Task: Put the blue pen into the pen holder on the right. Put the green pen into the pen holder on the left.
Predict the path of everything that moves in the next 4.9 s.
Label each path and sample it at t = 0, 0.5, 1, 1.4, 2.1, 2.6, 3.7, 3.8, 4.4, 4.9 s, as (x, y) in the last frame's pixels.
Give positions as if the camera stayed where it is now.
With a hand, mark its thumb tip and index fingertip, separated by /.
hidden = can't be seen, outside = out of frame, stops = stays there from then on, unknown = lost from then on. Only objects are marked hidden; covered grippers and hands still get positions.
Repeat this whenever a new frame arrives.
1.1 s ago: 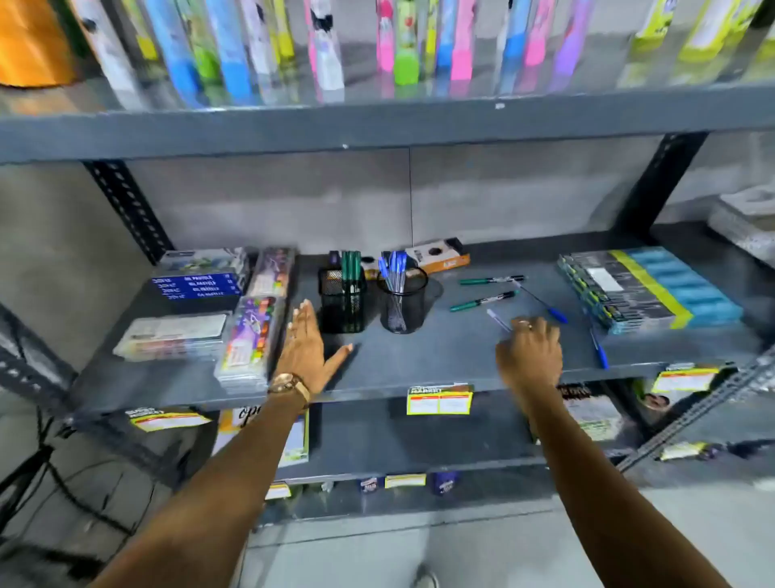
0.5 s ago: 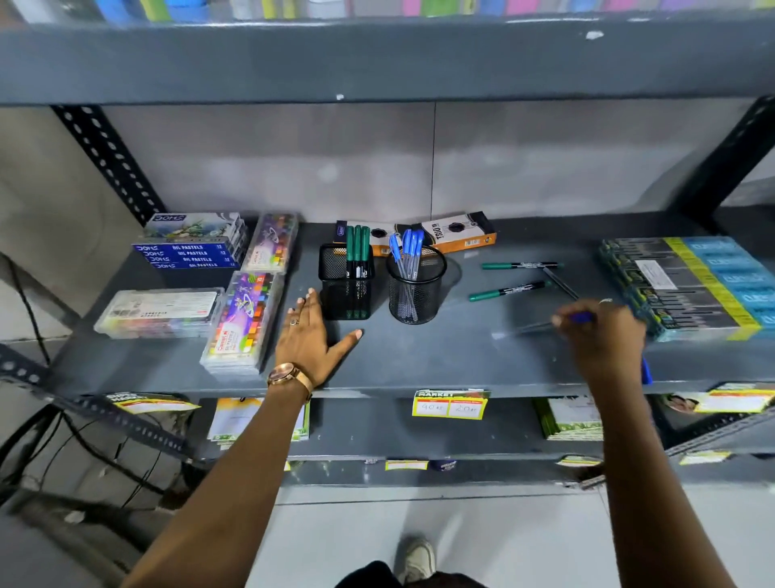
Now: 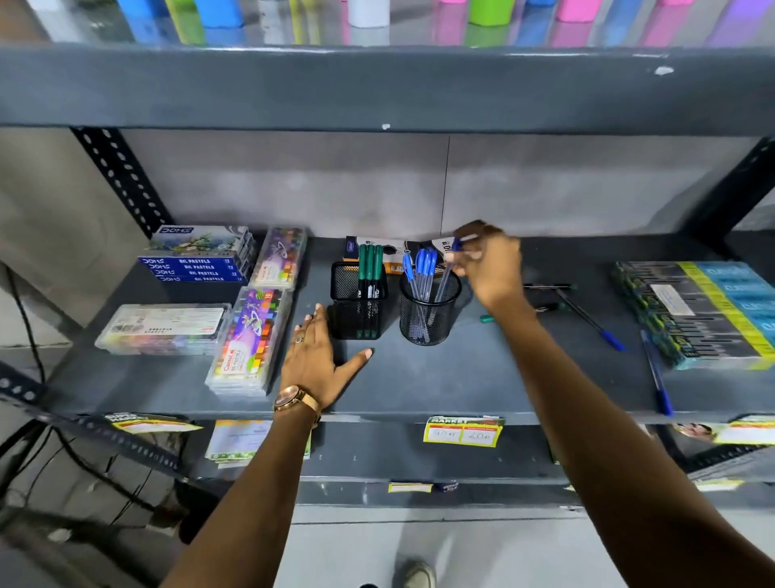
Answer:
green marker pen: (530, 312) (528, 308) (478, 281) (344, 253) hidden hidden hidden hidden hidden hidden
green marker pen: (541, 287) (541, 287) (541, 287) (541, 287) (541, 287) (493, 295) (346, 277) (347, 279) hidden hidden
right hand: (456, 259)/(454, 246) (498, 321)/(485, 308) (489, 251)/(488, 232) (352, 231)/(361, 218) (502, 260)/(491, 244) (487, 314)/(466, 306) (335, 257)/(344, 238) (335, 261)/(346, 240) (497, 271)/(504, 267) (588, 337)/(609, 334)

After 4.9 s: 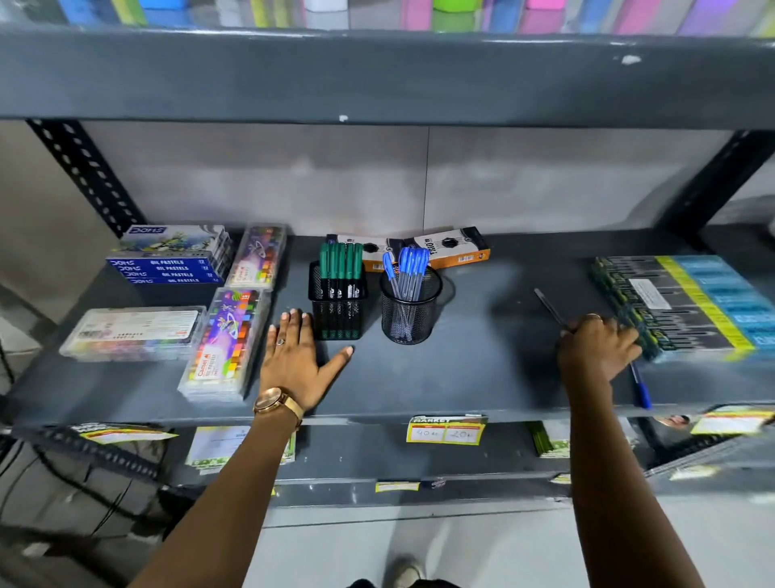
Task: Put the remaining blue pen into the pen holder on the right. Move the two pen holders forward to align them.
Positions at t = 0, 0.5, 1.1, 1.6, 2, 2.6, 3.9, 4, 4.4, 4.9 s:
blue ballpoint pen: (558, 318) (481, 336) (427, 274) hidden hidden hidden hidden hidden hidden hidden
blue ballpoint pen: (637, 378) (637, 378) (637, 378) (637, 378) (604, 365) (557, 346) hidden hidden hidden hidden
left hand: (349, 347)/(303, 312) (349, 349)/(303, 312) (350, 346)/(304, 310) (349, 348)/(303, 310) (348, 348)/(303, 313) (347, 349)/(303, 314) (348, 347)/(304, 311) (349, 347)/(304, 310) (375, 332)/(298, 293) (367, 338)/(309, 308)
right hand: (569, 333)/(589, 330) (509, 337)/(511, 323) (430, 254)/(436, 246) (430, 271)/(449, 245) (575, 350)/(604, 344) (578, 372)/(596, 378) (403, 270)/(451, 233) (395, 293)/(473, 256) (382, 325)/(454, 290) (385, 340)/(438, 301)

